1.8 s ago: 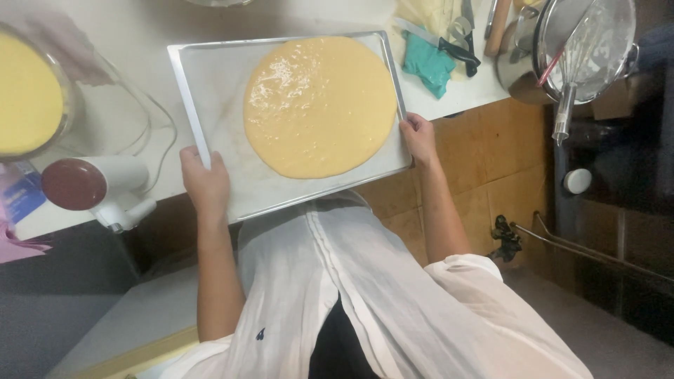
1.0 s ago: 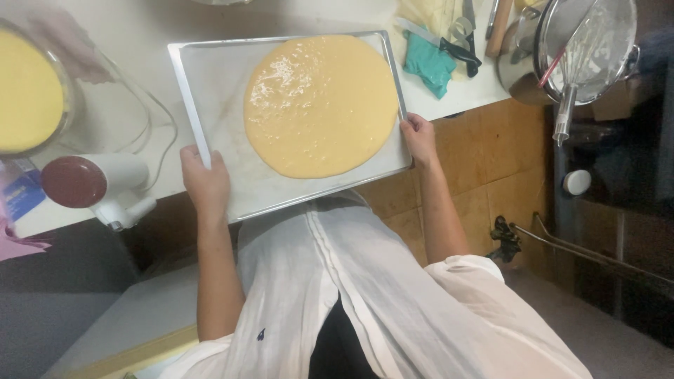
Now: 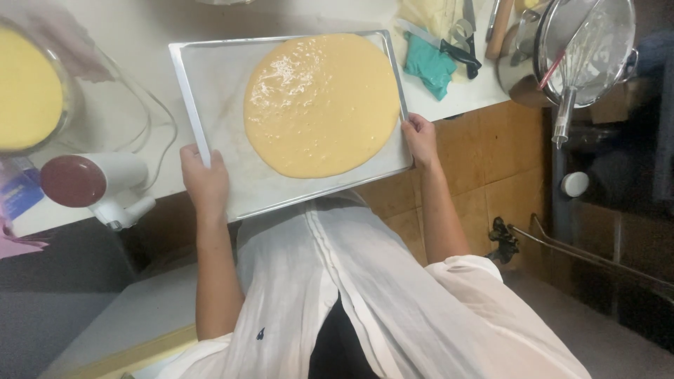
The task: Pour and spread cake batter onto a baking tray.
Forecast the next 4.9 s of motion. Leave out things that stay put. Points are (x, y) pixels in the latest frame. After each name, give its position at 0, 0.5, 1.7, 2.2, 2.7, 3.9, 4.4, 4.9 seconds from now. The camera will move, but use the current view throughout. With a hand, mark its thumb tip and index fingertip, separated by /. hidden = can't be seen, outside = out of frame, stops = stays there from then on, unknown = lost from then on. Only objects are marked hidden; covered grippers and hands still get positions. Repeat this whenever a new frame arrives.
metal baking tray lined with parchment: (298, 120) (299, 120) (299, 73) (297, 69) (297, 68) (295, 67) (294, 66) (286, 73)
left hand: (215, 152)/(200, 148) (215, 151)/(202, 148) (205, 123)/(190, 116) (200, 120)/(183, 109) (198, 116)/(182, 106) (195, 113)/(179, 102) stops
right hand: (403, 121)/(399, 114) (404, 122)/(400, 114) (421, 100)/(416, 84) (423, 96)/(417, 81) (428, 91)/(419, 77) (434, 83)/(417, 75) (433, 83)/(416, 74) (428, 89)/(407, 82)

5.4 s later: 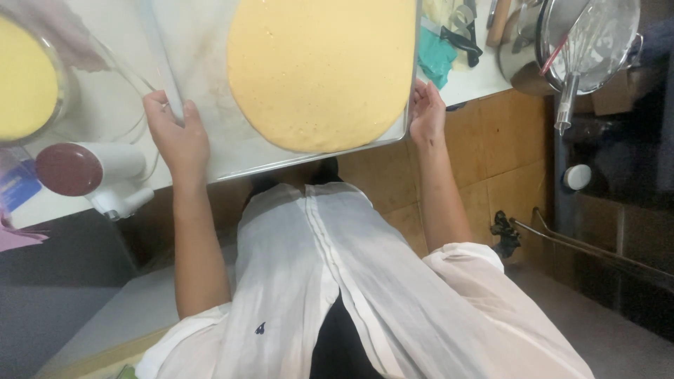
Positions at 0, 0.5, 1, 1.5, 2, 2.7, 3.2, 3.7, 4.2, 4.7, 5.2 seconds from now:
metal baking tray lined with parchment: (284, 67) (290, 63) (290, 63) (288, 64) (288, 64) (288, 64) (288, 65) (301, 67) (348, 80) stops
left hand: (190, 104)/(172, 93) (193, 102)/(178, 91) (193, 101)/(176, 90) (192, 103)/(176, 91) (192, 102)/(177, 93) (191, 102)/(176, 92) (190, 102)/(175, 91) (204, 110)/(188, 97) (254, 120)/(244, 109) (261, 120)/(253, 110) (259, 119)/(252, 110)
right hand: (432, 82)/(409, 75) (444, 78)/(415, 72) (447, 77)/(415, 72) (446, 76)/(412, 72) (446, 78)/(412, 72) (447, 78)/(411, 73) (448, 78)/(413, 73) (461, 76)/(423, 73) (500, 85)/(478, 79) (513, 88)/(488, 80) (520, 88)/(488, 79)

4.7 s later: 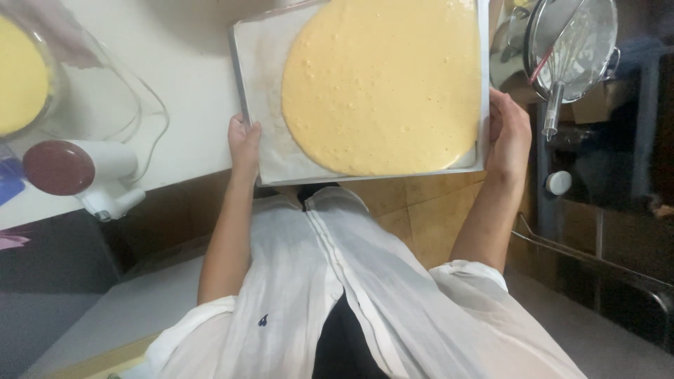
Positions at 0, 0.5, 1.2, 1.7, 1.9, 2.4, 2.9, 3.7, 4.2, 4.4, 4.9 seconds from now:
metal baking tray lined with parchment: (354, 87) (353, 88) (353, 89) (353, 89) (354, 89) (353, 88) (298, 97) (269, 92) (276, 90) stops
steel mixing bowl of orange-yellow batter: hidden hidden hidden hidden hidden hidden hidden outside outside outside (166, 1)
left hand: (259, 124)/(251, 114) (257, 123)/(250, 113) (257, 125)/(251, 115) (257, 124)/(249, 113) (258, 124)/(250, 113) (256, 123)/(249, 114) (211, 133)/(196, 124) (185, 130)/(183, 130) outside outside (84, 41)/(100, 17)
right hand: (507, 95)/(482, 87) (514, 95)/(483, 86) (516, 98)/(485, 88) (516, 97)/(487, 88) (518, 97)/(487, 87) (519, 98)/(487, 86) (420, 99)/(409, 100) (370, 67)/(378, 61) outside outside outside

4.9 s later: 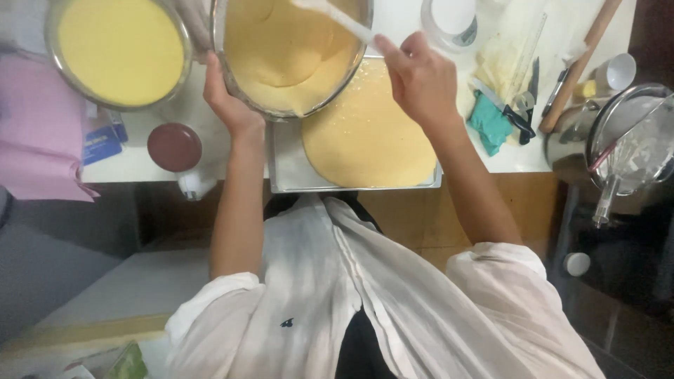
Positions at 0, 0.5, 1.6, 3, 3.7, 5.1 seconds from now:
steel mixing bowl of orange-yellow batter: (292, 44) (297, 75) (301, 80) (309, 76) (310, 75) (321, 59)
white spatula: (348, 22) (375, 58) (390, 92) (368, 126) (391, 112) (387, 144)
left hand: (208, 59)/(227, 42) (231, 90)/(249, 100) (237, 91)/(244, 117) (230, 70)/(250, 77) (252, 71)/(269, 89) (245, 59)/(266, 67)
right hand: (390, 58)/(378, 39) (408, 102)/(403, 83) (424, 142)/(424, 123) (402, 162)/(402, 145) (424, 161)/(426, 143) (432, 189)/(430, 170)

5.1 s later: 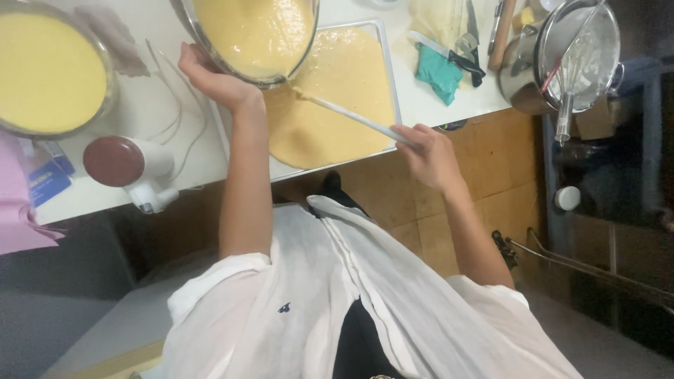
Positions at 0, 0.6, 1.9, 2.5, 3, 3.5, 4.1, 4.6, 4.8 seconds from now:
metal baking tray lined with parchment: (306, 102) (306, 102) (306, 102) (319, 105) (345, 110) (367, 119) (367, 124) (364, 125) (363, 127)
steel mixing bowl of orange-yellow batter: (251, 29) (232, 33) (201, 7) (189, 11) stops
white spatula: (351, 115) (331, 100) (262, 9) (246, 3) stops
left hand: (183, 52)/(208, 57) (167, 69)/(190, 41) (151, 50)/(162, 22) (225, 124)/(230, 123) (241, 128)/(250, 123) (258, 125)/(277, 127) stops
right hand: (400, 147)/(393, 128) (383, 138)/(374, 122) (292, 19)/(282, 20) (421, 105)/(416, 105) (444, 104)/(433, 107) (484, 114)/(462, 118) (485, 116)/(459, 121) (481, 118)/(454, 123) (477, 121)/(451, 126)

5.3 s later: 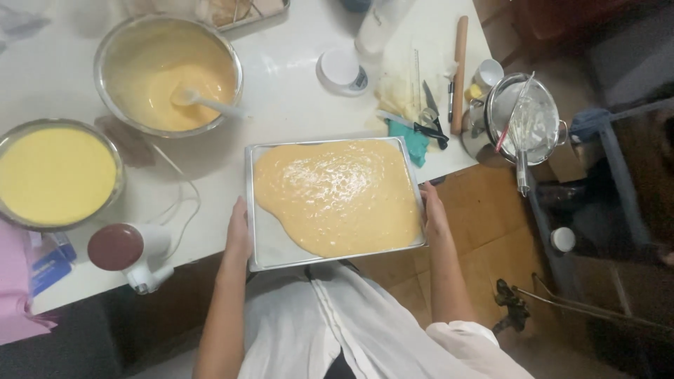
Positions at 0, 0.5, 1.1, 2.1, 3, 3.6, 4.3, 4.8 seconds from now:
metal baking tray lined with parchment: (334, 201) (329, 196) (332, 176) (340, 167) (343, 160) (348, 163) (333, 156) (330, 156)
left hand: (241, 198)/(261, 196) (241, 197)/(262, 193) (237, 192)/(252, 186) (238, 177)/(259, 167) (233, 167)/(257, 155) (239, 177)/(269, 173) (237, 169)/(263, 158) (234, 174)/(254, 163)
right hand: (428, 182)/(409, 190) (424, 181)/(404, 190) (435, 181)/(413, 181) (451, 176)/(426, 176) (457, 167)/(431, 165) (468, 155)/(437, 156) (428, 152)/(408, 161) (422, 143)/(410, 155)

